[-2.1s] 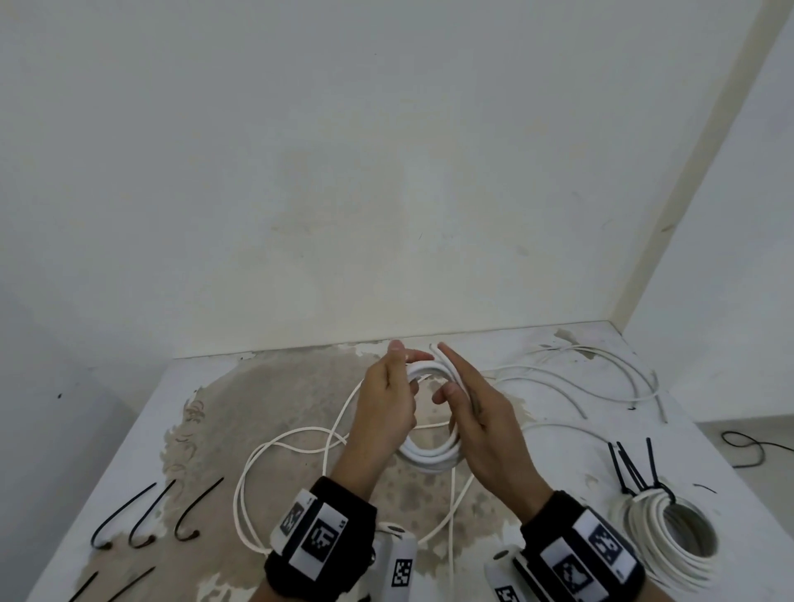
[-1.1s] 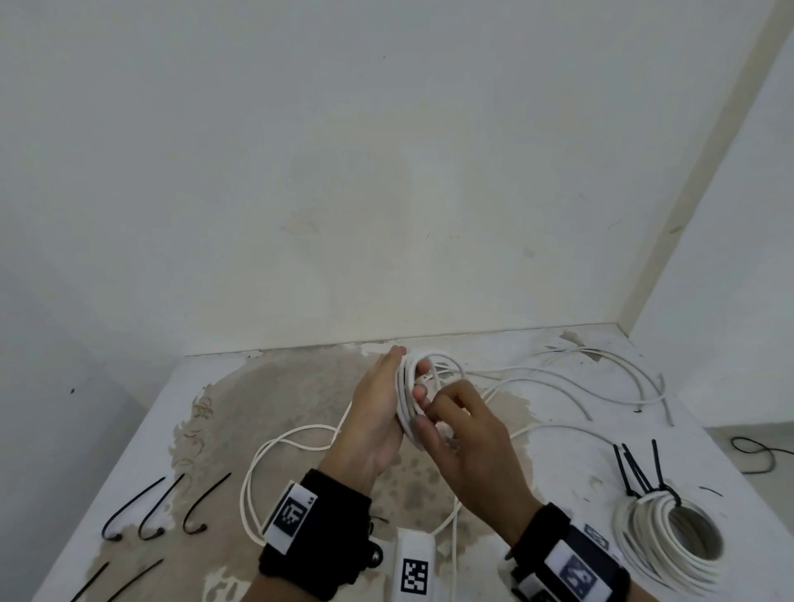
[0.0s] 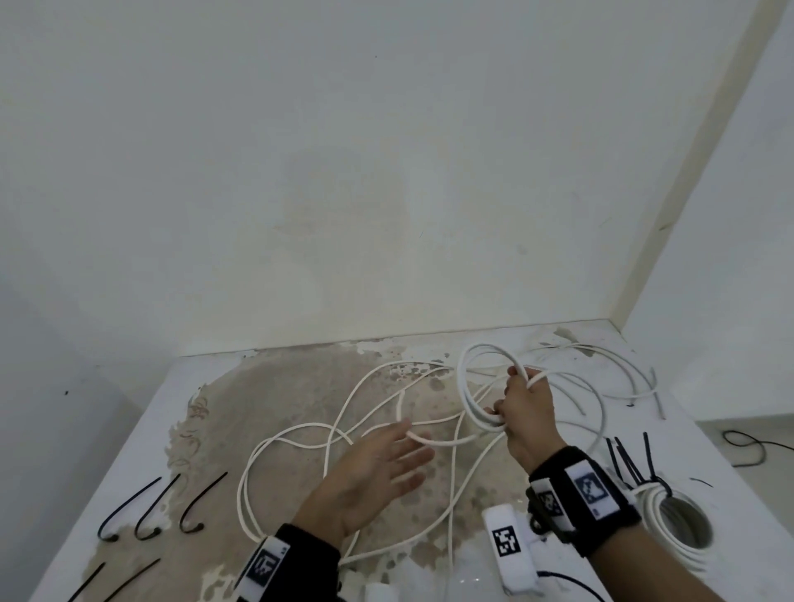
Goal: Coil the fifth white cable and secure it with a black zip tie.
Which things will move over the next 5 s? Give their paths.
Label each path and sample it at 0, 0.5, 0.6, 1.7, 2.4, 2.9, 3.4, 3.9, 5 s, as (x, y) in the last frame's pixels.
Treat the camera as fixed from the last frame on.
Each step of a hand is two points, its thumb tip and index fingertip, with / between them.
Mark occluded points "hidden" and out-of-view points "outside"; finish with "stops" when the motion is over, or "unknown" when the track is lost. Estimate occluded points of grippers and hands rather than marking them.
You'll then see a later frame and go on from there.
white cable: (481, 410) (452, 432) (447, 436) (440, 460) (435, 465) (434, 466) (440, 467) (430, 465) (445, 433)
left hand: (412, 423)/(420, 434) (433, 374)/(437, 375) (428, 374)/(439, 387) (432, 404)/(439, 386) (399, 352)/(426, 371) (422, 358)/(436, 374) (393, 375)/(412, 362) (383, 352)/(416, 372) (409, 402)/(420, 383)
right hand: (515, 376)/(508, 373) (475, 402)/(468, 369) (464, 404)/(468, 375) (474, 386)/(453, 374) (462, 375)/(451, 435) (455, 387)/(454, 382) (473, 380)/(467, 383) (451, 400)/(444, 378) (499, 383)/(478, 358)

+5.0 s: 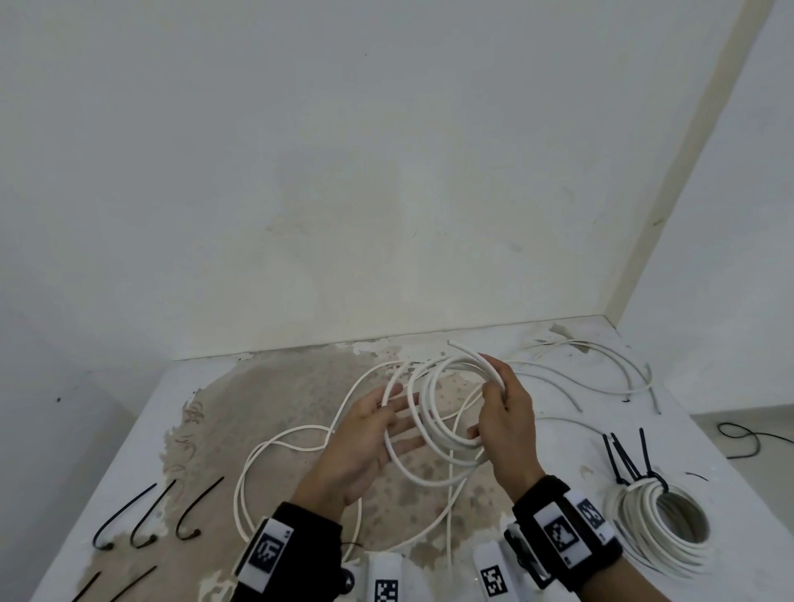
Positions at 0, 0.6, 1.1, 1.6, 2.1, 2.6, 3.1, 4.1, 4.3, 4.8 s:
white cable: (440, 434) (429, 459) (431, 472) (433, 469) (429, 471) (418, 484) (380, 510) (316, 534) (320, 527) (351, 458)
black zip tie: (192, 504) (192, 504) (192, 504) (192, 504) (192, 504) (192, 504) (192, 504) (192, 504) (184, 507) (293, 500)
left hand: (404, 403)/(415, 384) (391, 372)/(409, 361) (398, 366)/(423, 369) (405, 356)/(426, 366) (412, 366)/(430, 383) (406, 376)/(421, 390) (366, 382)/(376, 401) (179, 547)/(189, 536) (184, 540)/(189, 539) (284, 449)/(294, 458)
right hand: (494, 383)/(473, 358) (461, 387)/(448, 356) (463, 385)/(441, 367) (454, 379)/(434, 363) (445, 388)/(444, 347) (451, 375)/(420, 412) (392, 394)/(393, 428) (329, 461)/(320, 492) (333, 465)/(325, 497) (361, 418)/(354, 449)

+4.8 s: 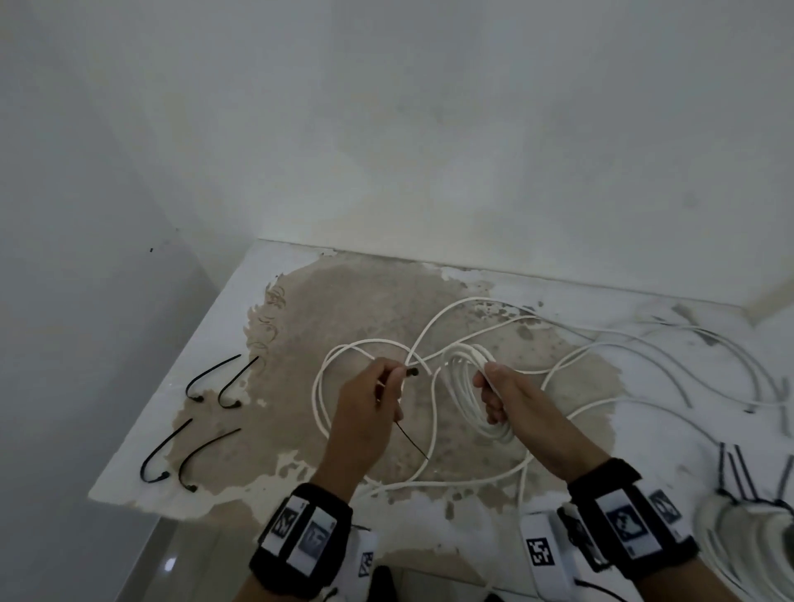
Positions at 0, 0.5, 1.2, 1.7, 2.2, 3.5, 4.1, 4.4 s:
white cable: (471, 400) (552, 374) (589, 373) (585, 378) (601, 391) (578, 382) (585, 413) (555, 425)
black zip tie: (399, 422) (543, 415) (580, 395) (578, 402) (601, 373) (582, 388) (566, 415) (566, 398)
left hand: (400, 370)/(407, 381) (542, 377)/(552, 404) (584, 400)/(609, 395) (581, 398)/(574, 379) (599, 385)/(626, 409) (576, 387)/(585, 419) (593, 376)/(596, 389) (604, 346)/(599, 366)
right hand: (491, 362)/(476, 391) (579, 384)/(565, 417) (596, 402)/(583, 399) (601, 394)/(576, 378) (606, 389)/(591, 411) (588, 404)/(559, 377) (584, 413)/(551, 385) (574, 439)/(535, 412)

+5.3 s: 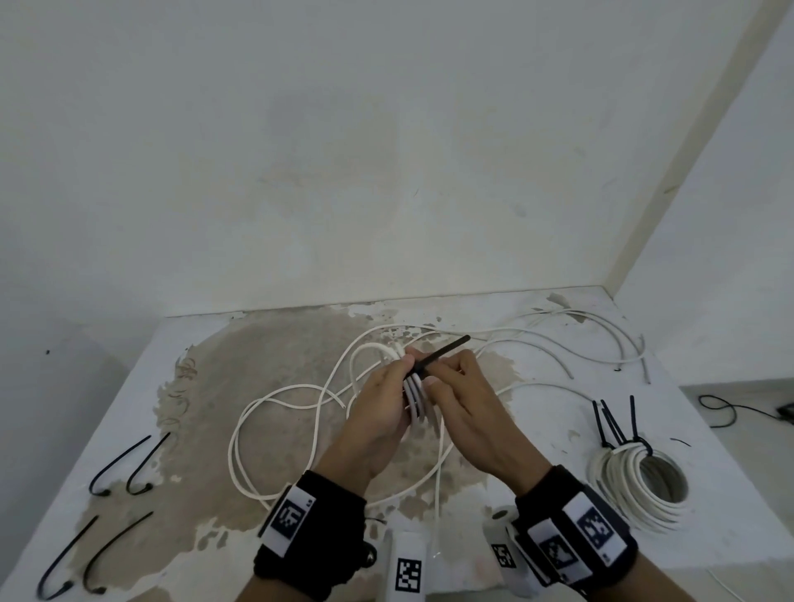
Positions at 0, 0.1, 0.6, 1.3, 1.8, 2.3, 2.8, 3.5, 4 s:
white cable: (416, 395) (418, 391) (410, 391) (387, 379) (393, 373) (392, 341) (374, 356) (420, 392) (417, 406)
black zip tie: (434, 356) (434, 348) (427, 349) (397, 337) (389, 332) (432, 327) (428, 364) (436, 360) (437, 356)
left hand: (407, 354)/(437, 359) (407, 350)/(438, 351) (402, 340)/(419, 352) (374, 328)/(396, 339) (367, 323)/(397, 330) (411, 322)/(443, 334) (438, 356)/(443, 359) (424, 337)/(442, 355) (430, 345)/(437, 351)
right hand: (435, 373)/(412, 351) (452, 356)/(428, 344) (430, 365)/(444, 380) (400, 387)/(408, 387) (397, 402)/(415, 381) (429, 386)/(445, 368) (420, 354)/(433, 357) (451, 352)/(444, 361) (446, 347)/(457, 374)

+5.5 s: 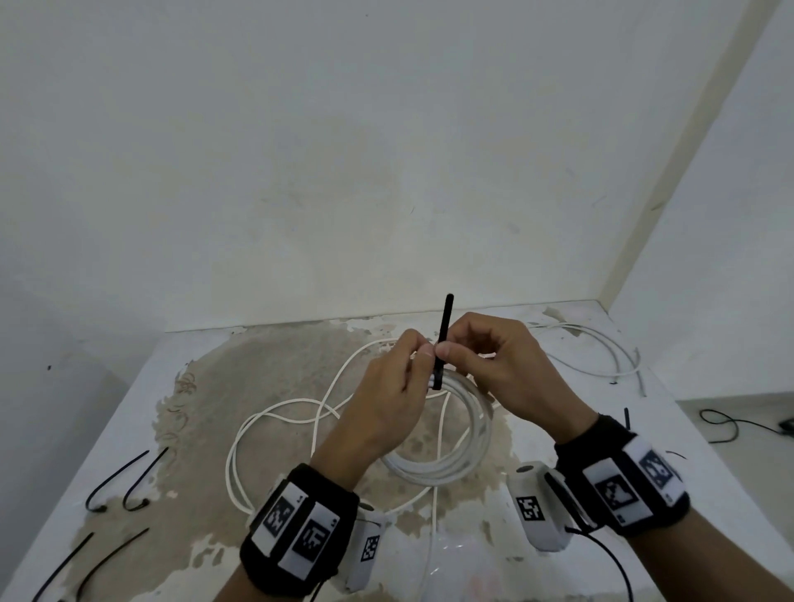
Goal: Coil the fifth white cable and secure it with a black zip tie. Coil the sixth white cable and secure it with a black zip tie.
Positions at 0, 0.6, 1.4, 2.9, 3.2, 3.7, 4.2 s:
white cable: (454, 462) (470, 464) (528, 467) (558, 501) (572, 491) stops
black zip tie: (443, 339) (455, 346) (508, 364) (547, 454) stops
white cable: (472, 425) (472, 425) (472, 425) (472, 425) (472, 425) (461, 430) (433, 383)
left hand: (431, 346)/(431, 368) (442, 362)/(438, 384) (496, 365)/(511, 393) (495, 463)/(499, 470) (490, 432)/(491, 424) (485, 407)/(481, 409) (461, 312)/(477, 317)
right hand: (438, 346)/(448, 357) (449, 349)/(452, 364) (551, 391)/(539, 411) (541, 537)/(553, 489) (561, 550)/(555, 522) (558, 553)/(550, 525) (459, 380)/(445, 379)

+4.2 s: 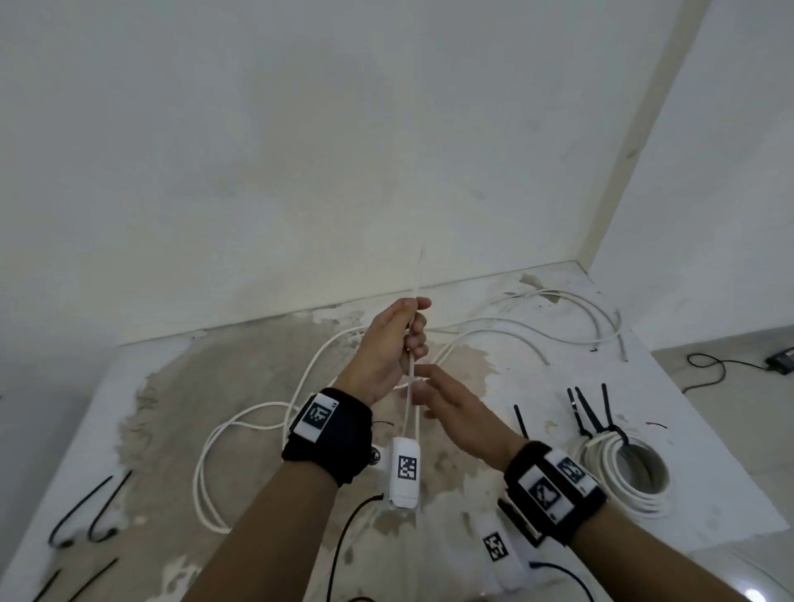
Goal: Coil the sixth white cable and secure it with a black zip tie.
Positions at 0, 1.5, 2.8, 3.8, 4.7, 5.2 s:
white cable: (411, 366) (285, 356) (255, 453) (245, 402) (250, 433) (244, 439)
left hand: (412, 304)/(430, 309) (305, 324)/(334, 318) (250, 373)/(255, 389) (269, 337)/(306, 326) (283, 369)/(322, 374) (260, 354)/(277, 346)
right hand: (415, 382)/(402, 380) (324, 362)/(323, 385) (376, 465)/(399, 478) (313, 403)/(311, 398) (326, 391)/(304, 391) (328, 471)/(309, 471)

